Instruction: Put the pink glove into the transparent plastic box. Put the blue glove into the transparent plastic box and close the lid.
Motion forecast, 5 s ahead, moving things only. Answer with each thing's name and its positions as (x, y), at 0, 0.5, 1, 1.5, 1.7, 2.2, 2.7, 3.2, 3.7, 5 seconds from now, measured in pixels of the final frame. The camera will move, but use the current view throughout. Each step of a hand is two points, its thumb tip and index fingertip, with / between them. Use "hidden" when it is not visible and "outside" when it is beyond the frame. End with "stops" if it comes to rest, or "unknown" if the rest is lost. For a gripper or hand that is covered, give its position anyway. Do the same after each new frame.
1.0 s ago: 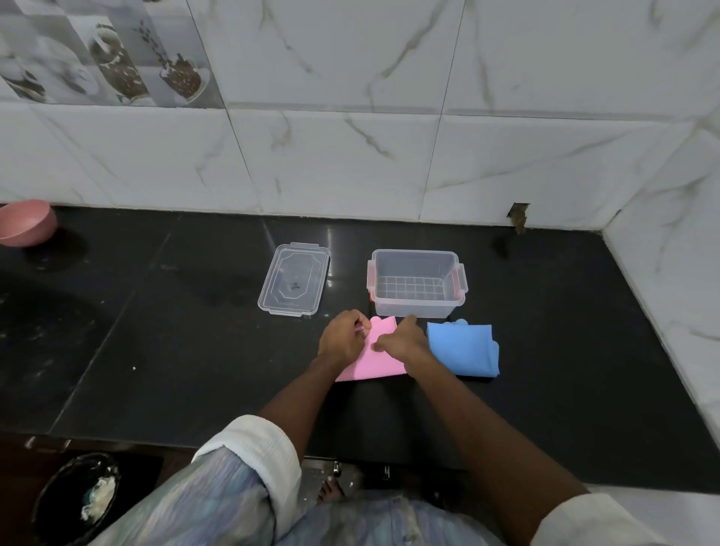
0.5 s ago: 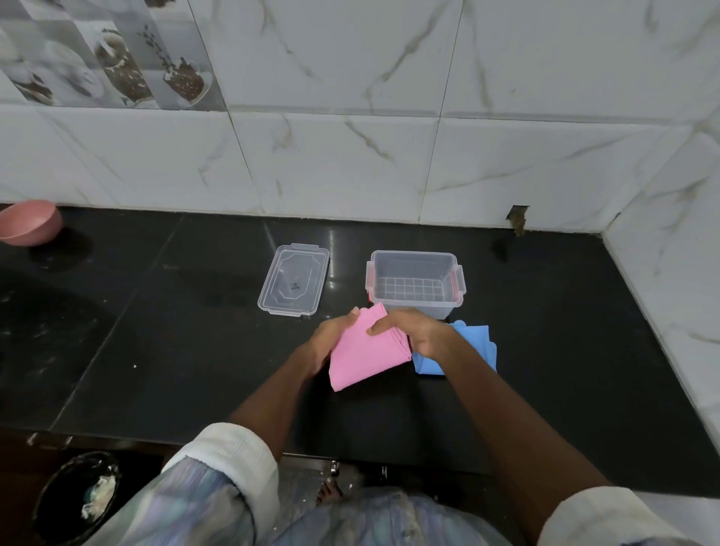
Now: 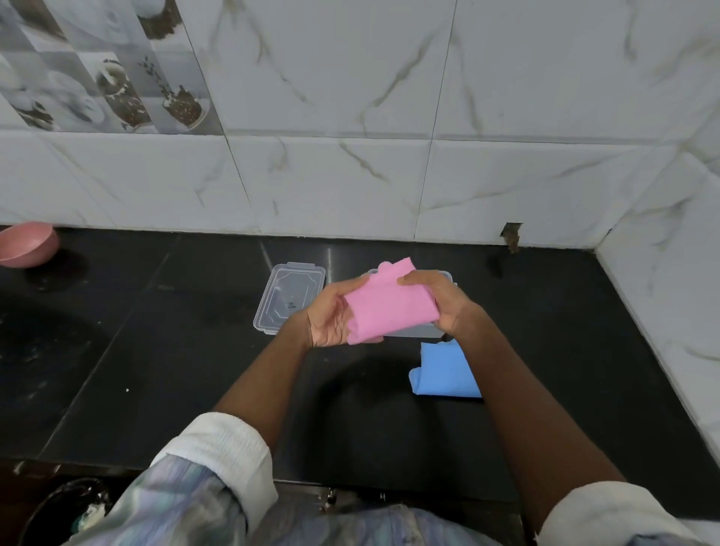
folded pink glove: (389, 304) (409, 266) (410, 298) (407, 299) (405, 301) (415, 301) (400, 321) stops
folded blue glove: (447, 369) (447, 369) (447, 369) (447, 369) (447, 369) (447, 369) (454, 369) (436, 380) (418, 306) (403, 305)
left hand: (372, 281)/(385, 302) (383, 237)/(396, 265) (390, 299)/(380, 294) (389, 303)/(381, 282) (387, 306)/(378, 298) (400, 319)/(406, 308) (432, 370)/(414, 360) (415, 370)/(408, 387) (396, 300)/(389, 308) (387, 295)/(393, 286)
right hand: (398, 285)/(395, 283) (423, 259)/(420, 254) (416, 290)/(420, 292) (423, 303)/(417, 288) (420, 307)/(418, 295) (423, 302)/(419, 291) (468, 374)/(491, 362) (445, 386)/(451, 378) (432, 311)/(434, 298) (420, 304)/(416, 288)

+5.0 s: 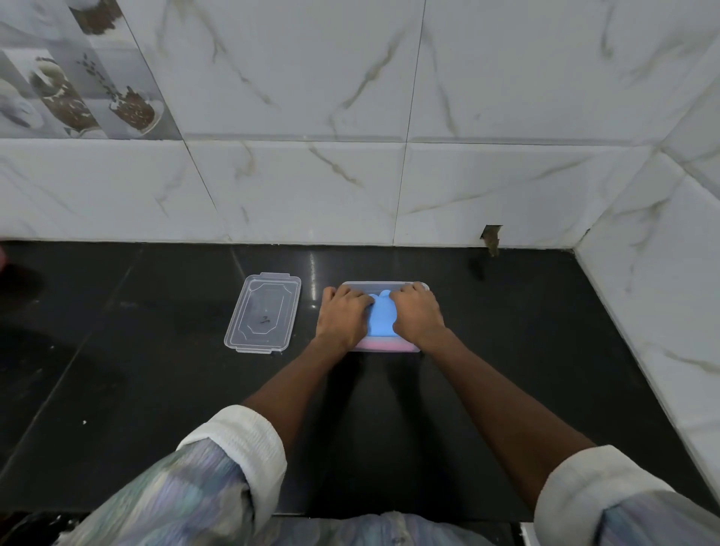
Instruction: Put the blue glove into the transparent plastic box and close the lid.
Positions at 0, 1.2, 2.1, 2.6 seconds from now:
transparent plastic lid: (263, 313) (260, 276) (390, 306) (387, 310)
left hand: (365, 308)/(371, 297) (245, 309)/(248, 295) (369, 287)/(371, 265) (387, 301)/(393, 277)
right hand: (400, 316)/(395, 298) (294, 308)/(305, 293) (401, 335)/(403, 324) (395, 334)/(383, 345)

